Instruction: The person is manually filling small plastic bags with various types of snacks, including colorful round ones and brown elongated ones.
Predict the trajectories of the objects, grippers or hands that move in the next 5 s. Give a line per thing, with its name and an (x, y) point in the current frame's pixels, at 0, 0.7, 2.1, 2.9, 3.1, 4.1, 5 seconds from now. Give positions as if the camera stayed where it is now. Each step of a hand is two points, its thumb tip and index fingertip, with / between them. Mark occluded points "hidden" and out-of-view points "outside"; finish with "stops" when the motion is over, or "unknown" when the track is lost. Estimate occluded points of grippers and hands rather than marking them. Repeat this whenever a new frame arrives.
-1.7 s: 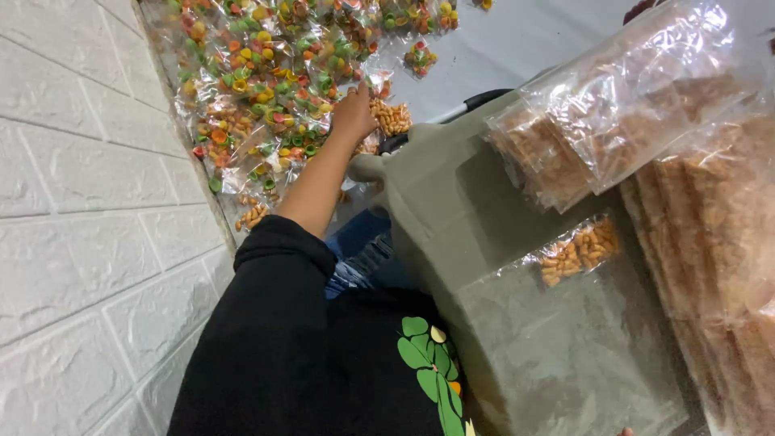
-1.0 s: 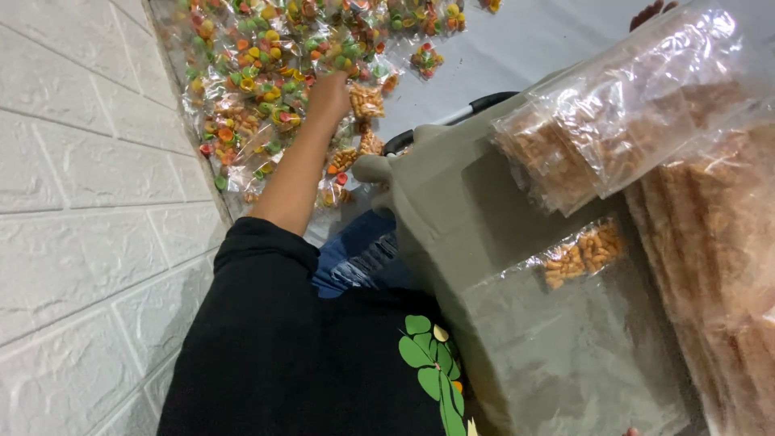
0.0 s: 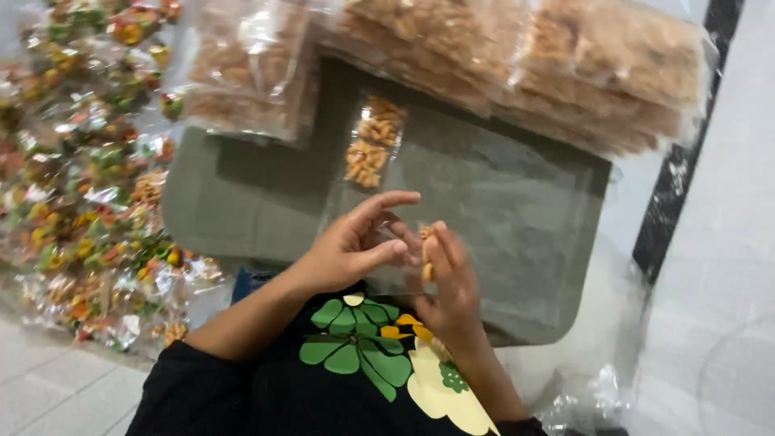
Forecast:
large clear plastic bag: (460, 200) (460, 200) (460, 200) (465, 210) (459, 226) (446, 226) (438, 223)
small packet of brown snacks: (427, 254) (446, 266) (471, 282) (630, 306) (624, 308) (447, 250) (341, 200)
left hand: (398, 245)/(412, 194) (448, 249)/(445, 245) (461, 288)/(460, 267) (497, 276)/(495, 268) (491, 309)/(483, 293) (505, 306)/(503, 303) (503, 309)/(496, 305)
right hand: (409, 275)/(433, 238) (449, 279)/(456, 245) (471, 321)/(491, 272) (644, 325)/(662, 306) (646, 328)/(658, 305) (466, 270)/(462, 243) (353, 236)/(338, 201)

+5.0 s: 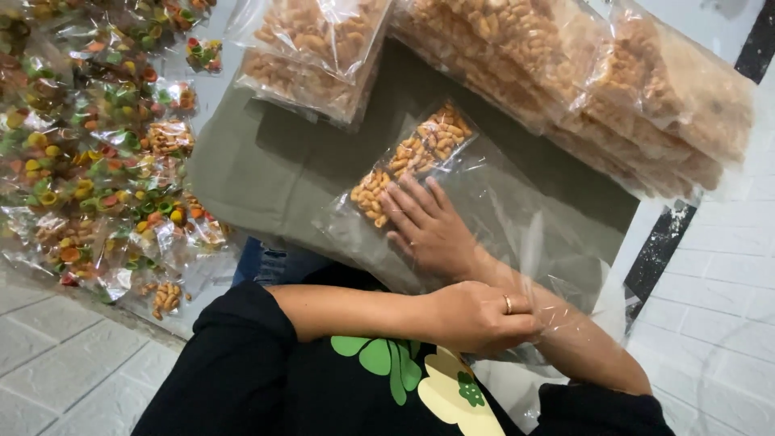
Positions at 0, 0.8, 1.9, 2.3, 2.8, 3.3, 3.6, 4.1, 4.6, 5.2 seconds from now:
large clear plastic bag: (472, 236) (488, 236) (488, 229) stops
small packet of brown snacks: (373, 196) (401, 182) (398, 188) stops
small packet of brown snacks: (167, 137) (167, 137) (153, 129) (157, 127) (168, 123) (62, 93) (299, 160) (525, 301) (521, 302) (617, 360)
left hand: (535, 334)/(526, 328) (397, 230)/(402, 205) (155, 134)/(135, 122) (163, 134)/(128, 112) (173, 124)/(139, 108) (93, 114)/(61, 86) (295, 197)/(284, 115) (502, 319)/(531, 262) (517, 310)/(532, 242) (516, 303)/(518, 293)
right hand: (384, 235)/(377, 197) (553, 286)/(563, 258) unknown

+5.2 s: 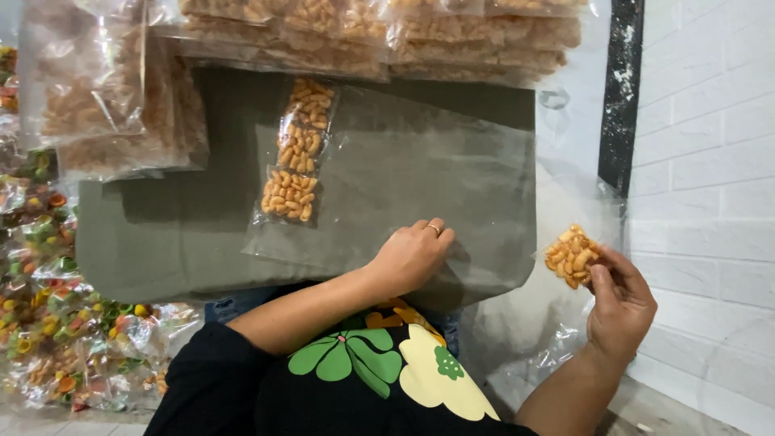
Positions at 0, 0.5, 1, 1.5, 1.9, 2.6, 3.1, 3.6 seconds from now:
large clear plastic bag: (394, 194) (388, 202) (361, 216) (369, 211) (366, 209) stops
small packet of brown snacks: (289, 195) (289, 195) (289, 195) (277, 200) (276, 206) (270, 206) (264, 199) (260, 209)
small packet of brown snacks: (572, 256) (451, 247) (292, 240) (270, 244) (258, 250) (255, 256) stops
left hand: (442, 251)/(438, 241) (424, 277)/(423, 275) (402, 309)/(420, 295) (264, 281)/(239, 233) (260, 271)/(230, 230) (264, 273)/(234, 233) stops
right hand: (596, 269)/(607, 251) (468, 248)/(463, 225) (305, 247)/(291, 217) (290, 245)/(271, 224) (282, 254)/(251, 250) (293, 263)/(256, 259) (297, 253)/(259, 238) (286, 267)/(259, 261)

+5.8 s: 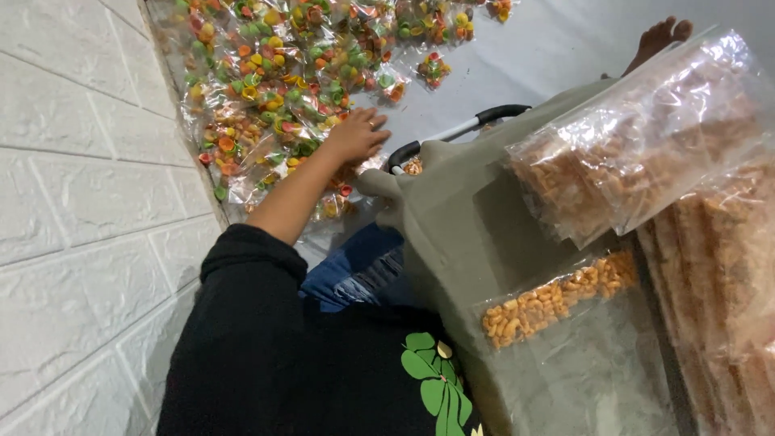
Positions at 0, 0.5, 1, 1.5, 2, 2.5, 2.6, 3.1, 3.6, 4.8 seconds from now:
large clear plastic bag: (581, 369) (581, 369) (581, 369) (581, 369) (581, 369) (573, 401) (566, 389) (561, 391) (557, 398) (575, 416)
small packet of brown snacks: hidden (346, 162) (367, 162) (401, 88) outside outside outside outside outside (689, 406)
left hand: (380, 148)/(389, 134) (347, 128)/(349, 119) (371, 164)/(367, 152) (391, 100)/(393, 68) outside outside outside outside outside outside

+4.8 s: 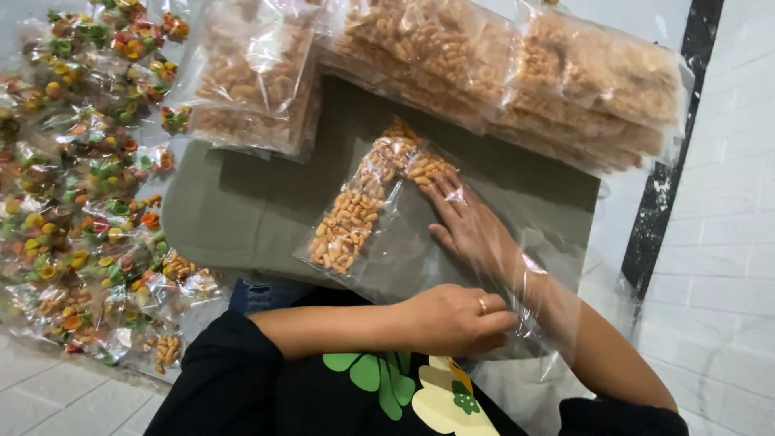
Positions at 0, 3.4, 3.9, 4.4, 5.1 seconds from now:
large clear plastic bag: (442, 242) (472, 234) stops
small packet of brown snacks: (427, 171) (434, 155) stops
small packet of brown snacks: hidden outside outside (109, 357) (335, 223)
left hand: (500, 336)/(509, 321) (24, 279)/(15, 286) (114, 337)/(102, 337) (197, 371)/(188, 365) (324, 207)/(320, 178)

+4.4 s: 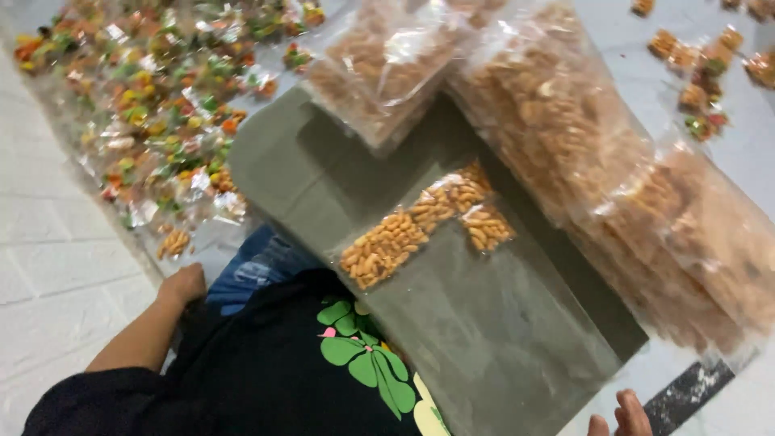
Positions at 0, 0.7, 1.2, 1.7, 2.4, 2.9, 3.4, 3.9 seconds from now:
large clear plastic bag: (496, 321) (496, 321) (496, 321) (500, 301) (487, 298) (495, 301) (490, 304) (514, 324)
small packet of brown snacks: (256, 264) (527, 276) (587, 393) outside outside (582, 392) (544, 346) (527, 283)
left hand: (206, 284)/(200, 274) (463, 235)/(473, 209) (561, 384)/(579, 347) (551, 391)/(557, 394) (528, 393)/(534, 396) (553, 421)/(549, 419) (561, 428)/(548, 423) (495, 323)/(515, 269)
right hand: (597, 423)/(627, 403) outside/(632, 426) (543, 399)/(588, 370) outside outside (575, 435)/(590, 405) (525, 391)/(527, 358) (489, 325)/(502, 293)

